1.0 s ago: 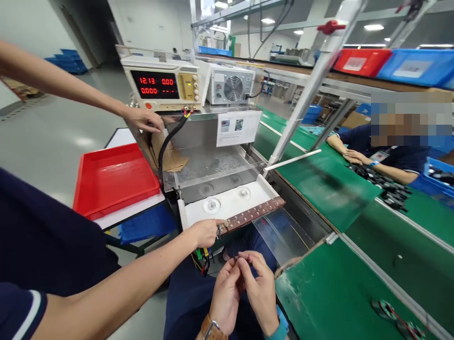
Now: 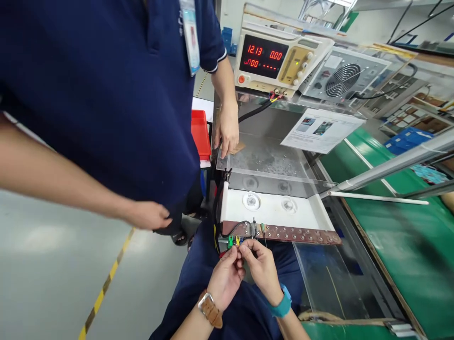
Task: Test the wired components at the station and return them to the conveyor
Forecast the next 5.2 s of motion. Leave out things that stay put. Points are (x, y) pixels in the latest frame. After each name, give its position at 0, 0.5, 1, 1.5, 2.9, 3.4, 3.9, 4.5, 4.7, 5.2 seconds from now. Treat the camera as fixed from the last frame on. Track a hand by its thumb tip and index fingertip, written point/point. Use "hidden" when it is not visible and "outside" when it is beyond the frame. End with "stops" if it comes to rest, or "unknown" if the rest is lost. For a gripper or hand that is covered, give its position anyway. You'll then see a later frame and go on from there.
small motor stator with red and black wires: hidden hidden hidden hidden hidden hidden hidden (318, 216) (266, 200) (256, 194)
thin black test lead: (239, 245) (236, 235) (235, 236) (234, 235) hidden hidden hidden hidden hidden hidden
left hand: (237, 246)/(239, 253) (235, 243)/(233, 253) (235, 243)/(232, 253) (235, 241)/(230, 250) unknown
right hand: (242, 243)/(241, 250) (237, 234)/(236, 238) (237, 235)/(235, 239) (236, 234)/(233, 240) outside outside unknown

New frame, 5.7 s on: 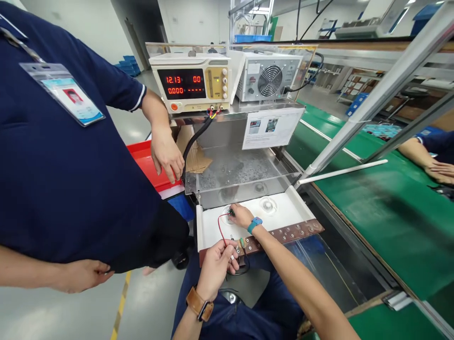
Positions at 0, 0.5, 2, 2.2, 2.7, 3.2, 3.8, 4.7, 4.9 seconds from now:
left hand: (235, 243)/(236, 245) (237, 224)/(237, 224) (251, 230)/(245, 234) (252, 230)/(245, 233) (251, 230)/(244, 233) (249, 230)/(243, 233) stops
right hand: (231, 217)/(231, 211) (237, 214)/(236, 220) (256, 219)/(254, 223) stops

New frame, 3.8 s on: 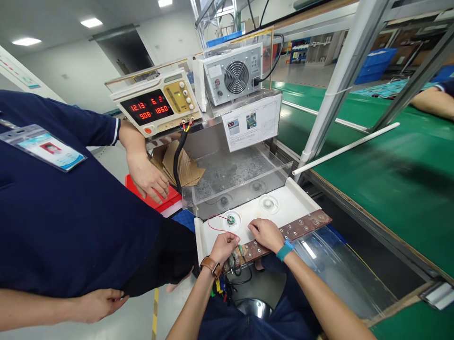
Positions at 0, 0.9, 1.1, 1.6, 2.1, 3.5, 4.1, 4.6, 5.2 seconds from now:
small motor stator with red and black wires: (231, 220) (231, 220) (231, 220) (231, 220) (228, 219) (438, 180) (448, 185) (448, 185) hidden
small motor stator with red and black wires: hidden hidden hidden hidden hidden outside outside (388, 287) (217, 224)
right hand: (250, 225)/(251, 229) (249, 225)/(251, 229) (249, 225)/(251, 229) (249, 225)/(251, 229) (249, 226)/(250, 232) (441, 180)/(453, 181) outside unknown

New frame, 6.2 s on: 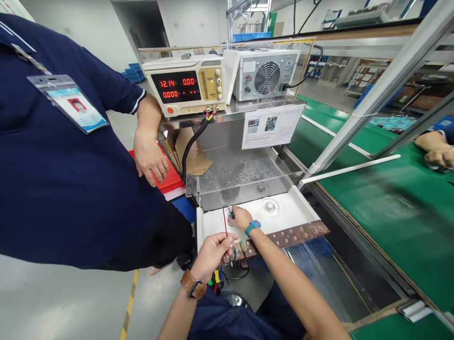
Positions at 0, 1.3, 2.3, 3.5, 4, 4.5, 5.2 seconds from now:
small motor stator with red and black wires: (232, 215) (233, 214) (232, 216) (421, 212) (419, 205) stops
small motor stator with red and black wires: hidden hidden hidden hidden hidden outside (228, 213)
left hand: (234, 236)/(238, 238) (246, 236)/(243, 233) (244, 238)/(240, 235) unknown
right hand: (230, 219)/(232, 213) (231, 218)/(233, 210) (231, 219)/(231, 212) (435, 210)/(450, 213) unknown

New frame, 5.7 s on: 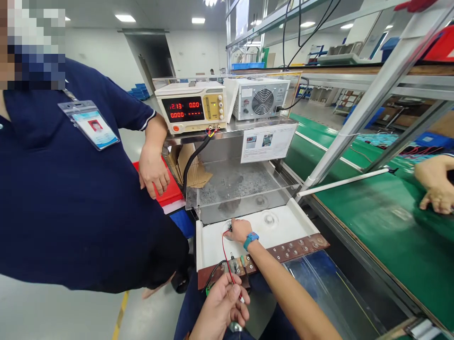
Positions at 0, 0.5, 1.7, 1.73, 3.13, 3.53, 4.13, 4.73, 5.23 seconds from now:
small motor stator with red and black wires: (231, 228) (235, 226) (234, 226) (233, 226) (437, 227) (444, 235) (444, 235) (444, 235) hidden
small motor stator with red and black wires: hidden hidden hidden hidden hidden hidden outside (241, 224) (232, 228)
left hand: (241, 281)/(240, 285) (244, 242)/(241, 243) (247, 246)/(244, 249) (247, 246)/(244, 249) unknown
right hand: (223, 233)/(233, 225) (229, 232)/(233, 225) (230, 231)/(233, 224) (230, 231)/(233, 224) (424, 221)/(432, 225) outside outside (234, 227)/(242, 222) (225, 232)/(234, 224)

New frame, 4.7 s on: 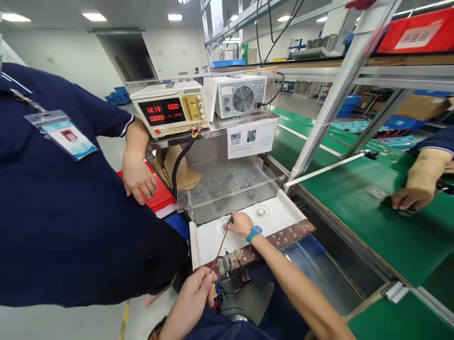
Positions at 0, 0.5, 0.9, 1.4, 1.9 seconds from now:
small motor stator with red and black wires: (231, 220) (223, 225) stops
left hand: (217, 270)/(216, 284) (226, 270)/(232, 278) (227, 237)/(229, 238) (230, 234)/(230, 237) (238, 240)/(234, 239)

